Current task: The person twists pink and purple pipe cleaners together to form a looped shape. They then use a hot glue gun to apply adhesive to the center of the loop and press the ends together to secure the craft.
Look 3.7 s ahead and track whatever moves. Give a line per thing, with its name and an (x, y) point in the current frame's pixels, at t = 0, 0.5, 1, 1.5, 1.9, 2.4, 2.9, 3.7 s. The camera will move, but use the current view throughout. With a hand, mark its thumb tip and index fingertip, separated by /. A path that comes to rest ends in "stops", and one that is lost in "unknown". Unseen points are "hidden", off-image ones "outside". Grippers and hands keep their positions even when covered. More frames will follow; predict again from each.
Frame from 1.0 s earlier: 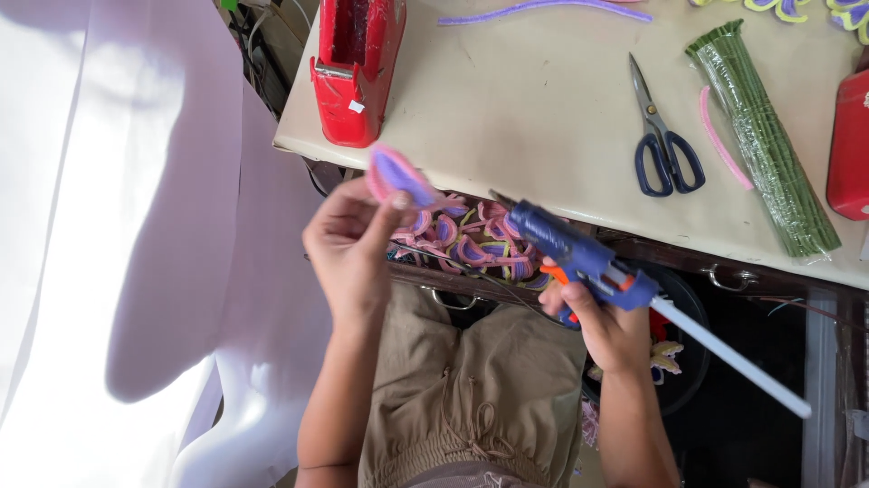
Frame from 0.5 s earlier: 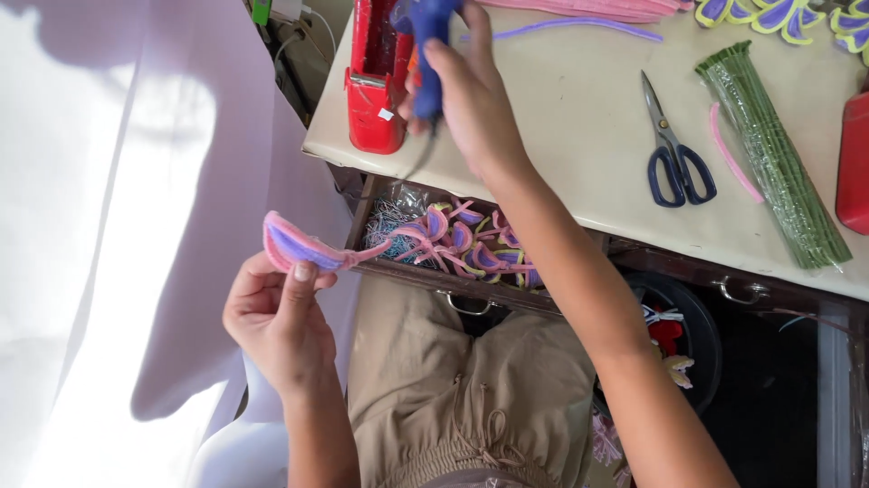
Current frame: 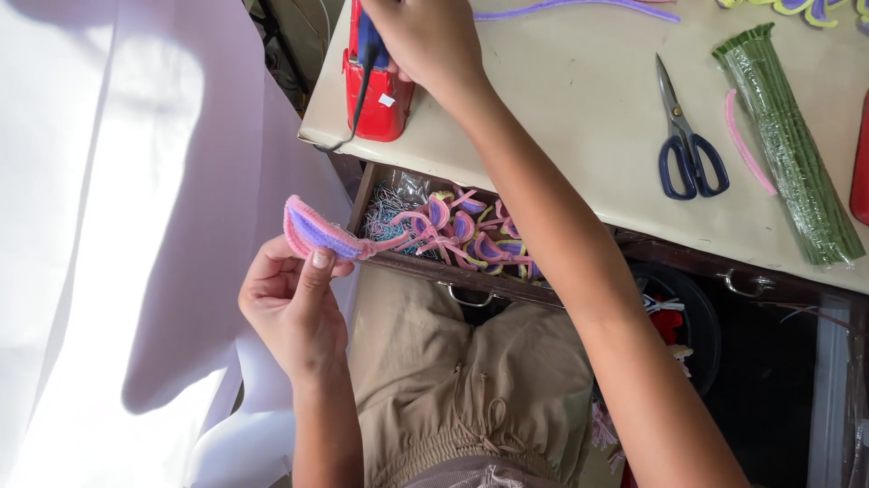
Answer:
pink and purple pipe-cleaner petal: (319, 233) (325, 230) (397, 214) (481, 214) (502, 227) (512, 229) (513, 229) (519, 235)
pink and purple pipe-cleaner petal: hidden hidden (486, 219) (571, 190) (565, 209) (564, 221) (568, 225) (576, 234)
left hand: (324, 249)/(317, 243) (324, 243)/(318, 238) (399, 227)/(388, 219) (490, 226)/(480, 219) (507, 246)/(499, 229) (516, 247)/(507, 233) (519, 247)/(510, 232) (523, 255)/(511, 236)
right hand: outside/(399, 28) (405, 228)/(415, 205) (491, 223)/(496, 216) (575, 220)/(601, 164) (560, 244)/(575, 215) (564, 247)/(578, 230) (564, 251)/(580, 234) (567, 265)/(589, 249)

